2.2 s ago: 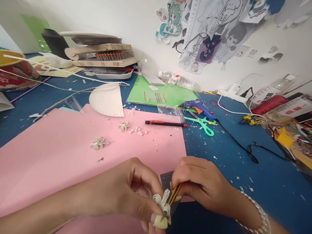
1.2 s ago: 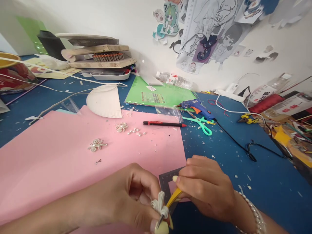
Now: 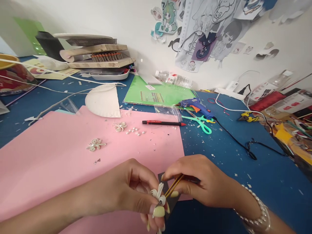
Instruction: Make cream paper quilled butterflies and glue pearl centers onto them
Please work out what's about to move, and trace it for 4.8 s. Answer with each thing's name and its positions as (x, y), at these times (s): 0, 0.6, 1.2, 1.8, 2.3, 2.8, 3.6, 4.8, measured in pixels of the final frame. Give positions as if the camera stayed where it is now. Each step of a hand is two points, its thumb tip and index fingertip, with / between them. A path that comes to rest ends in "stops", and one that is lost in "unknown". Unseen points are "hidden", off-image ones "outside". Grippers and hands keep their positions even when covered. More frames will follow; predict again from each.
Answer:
cream quilled paper butterfly: (159, 194) (158, 190) (159, 192) (160, 195) (159, 199) (159, 202) (159, 195) (160, 170)
yellow tweezers: (173, 187) (170, 187) (173, 188) (175, 191) (173, 192) (178, 191) (179, 188) (178, 140)
left hand: (166, 215)/(168, 215) (165, 211)/(165, 208) (164, 211)/(167, 210) (163, 215)/(167, 213) (164, 216)/(168, 216) (164, 224)/(171, 220) (164, 218)/(168, 213) (167, 180)/(168, 188)
right hand: (171, 189)/(168, 189) (172, 190)/(169, 192) (172, 193)/(170, 194) (178, 191)/(169, 193) (179, 189)/(162, 188) (183, 188)/(164, 188) (183, 184)/(172, 188) (177, 148)/(172, 137)

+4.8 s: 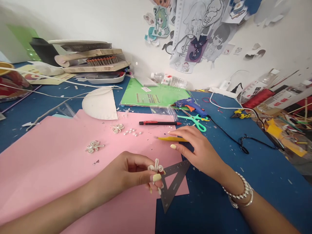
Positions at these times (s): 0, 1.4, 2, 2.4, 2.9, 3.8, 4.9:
cream quilled paper butterfly: (156, 167) (161, 175) (162, 177) (161, 177) (163, 179) (161, 179) (163, 193)
left hand: (163, 176)/(164, 183) (165, 187)/(164, 195) (165, 183)/(164, 191) (164, 183)/(163, 193) (164, 174)/(164, 192) (165, 185)/(162, 187) (165, 204)/(166, 204)
right hand: (173, 147)/(168, 136) (163, 184)/(158, 169) (159, 191)/(156, 174) (155, 194)/(156, 175) (160, 192)/(160, 174) (167, 177)/(165, 176) (164, 195)/(169, 193)

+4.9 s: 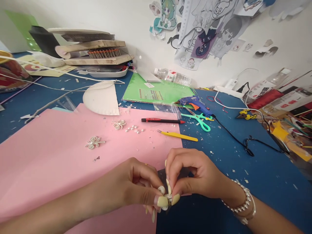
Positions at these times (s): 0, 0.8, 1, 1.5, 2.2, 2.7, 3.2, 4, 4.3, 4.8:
cream quilled paper butterfly: (166, 195) (167, 198) (167, 197) (164, 184) (160, 171) (161, 171) (160, 167) (158, 167) (159, 172) (156, 170)
yellow tweezers: (178, 135) (178, 135) (178, 135) (178, 135) (178, 135) (175, 136) (175, 134) (175, 155) (175, 158) (174, 162)
left hand: (169, 206)/(169, 207) (171, 204)/(173, 209) (172, 204)/(173, 210) (168, 187)/(165, 193) (168, 175)/(164, 176) (167, 176)/(166, 174) (167, 172)/(163, 176) (165, 174)/(164, 182) (166, 178)/(167, 189) (165, 179)/(163, 190)
right hand: (167, 198)/(173, 196) (164, 196)/(173, 197) (163, 192)/(170, 196) (176, 182)/(171, 178) (179, 142)/(180, 134) (183, 138)/(183, 139) (181, 135)/(179, 137) (181, 155)/(178, 157) (181, 157)/(177, 160) (179, 164)/(177, 167)

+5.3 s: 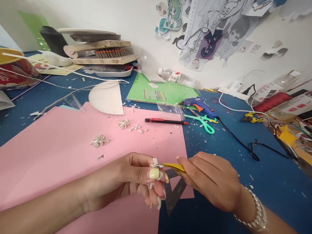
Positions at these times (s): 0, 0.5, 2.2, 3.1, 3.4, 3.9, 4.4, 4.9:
cream quilled paper butterfly: (156, 170) (159, 180) (163, 228) outside outside outside hidden hidden
yellow tweezers: (176, 167) (180, 172) (174, 214) (175, 225) (177, 230) (175, 225) (175, 225) (178, 232)
left hand: (164, 173)/(164, 180) (169, 190)/(167, 198) outside outside outside outside outside unknown
right hand: (180, 173)/(177, 163) (184, 178)/(173, 162) (175, 209)/(190, 202) (174, 219)/(193, 209) (175, 227)/(195, 218) (173, 215)/(191, 214) (172, 217)/(191, 217) (174, 227)/(196, 220)

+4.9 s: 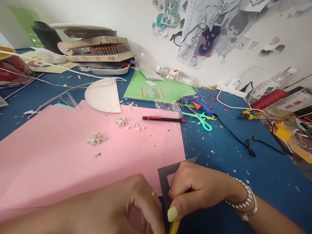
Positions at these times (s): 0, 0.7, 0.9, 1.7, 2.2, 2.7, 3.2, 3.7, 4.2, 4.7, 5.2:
cream quilled paper butterfly: hidden (158, 163) (155, 154) (153, 156) (151, 152) (153, 157) (154, 163) (155, 170) (156, 176) stops
yellow tweezers: (174, 227) (172, 155) (172, 151) (173, 155) (173, 155) (172, 159) (172, 165) (172, 170) (172, 173) (170, 175) (169, 170)
right hand: (170, 221)/(192, 214) (175, 151)/(187, 169) (176, 146)/(185, 165) (175, 151)/(187, 169) (175, 150)/(188, 169) (172, 156)/(187, 173) (172, 160)/(187, 176) (173, 164)/(192, 180) (171, 168)/(190, 183) (170, 170)/(188, 182) (174, 163)/(184, 175)

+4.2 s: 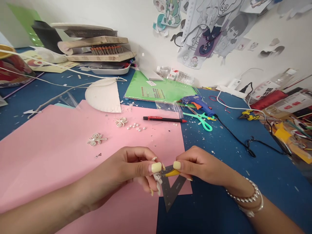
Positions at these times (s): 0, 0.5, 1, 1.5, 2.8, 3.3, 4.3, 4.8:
cream quilled paper butterfly: (157, 175) (156, 178) (155, 177) (151, 160) (155, 169) (157, 196) (157, 178) (155, 169)
yellow tweezers: (173, 173) (171, 175) (170, 170) (176, 155) (175, 161) (175, 176) (173, 167) (176, 161)
left hand: (167, 166)/(161, 173) (165, 169)/(157, 178) (162, 163)/(156, 174) (157, 150)/(157, 156) (161, 158)/(153, 165) (166, 186)/(158, 188) (165, 171)/(159, 177) (162, 160)/(156, 170)
right hand: (172, 168)/(191, 183) (171, 170)/(189, 182) (175, 163)/(185, 175) (179, 154)/(184, 163) (176, 163)/(182, 163) (179, 182)/(184, 177) (177, 173)/(181, 170) (180, 163)/(185, 162)

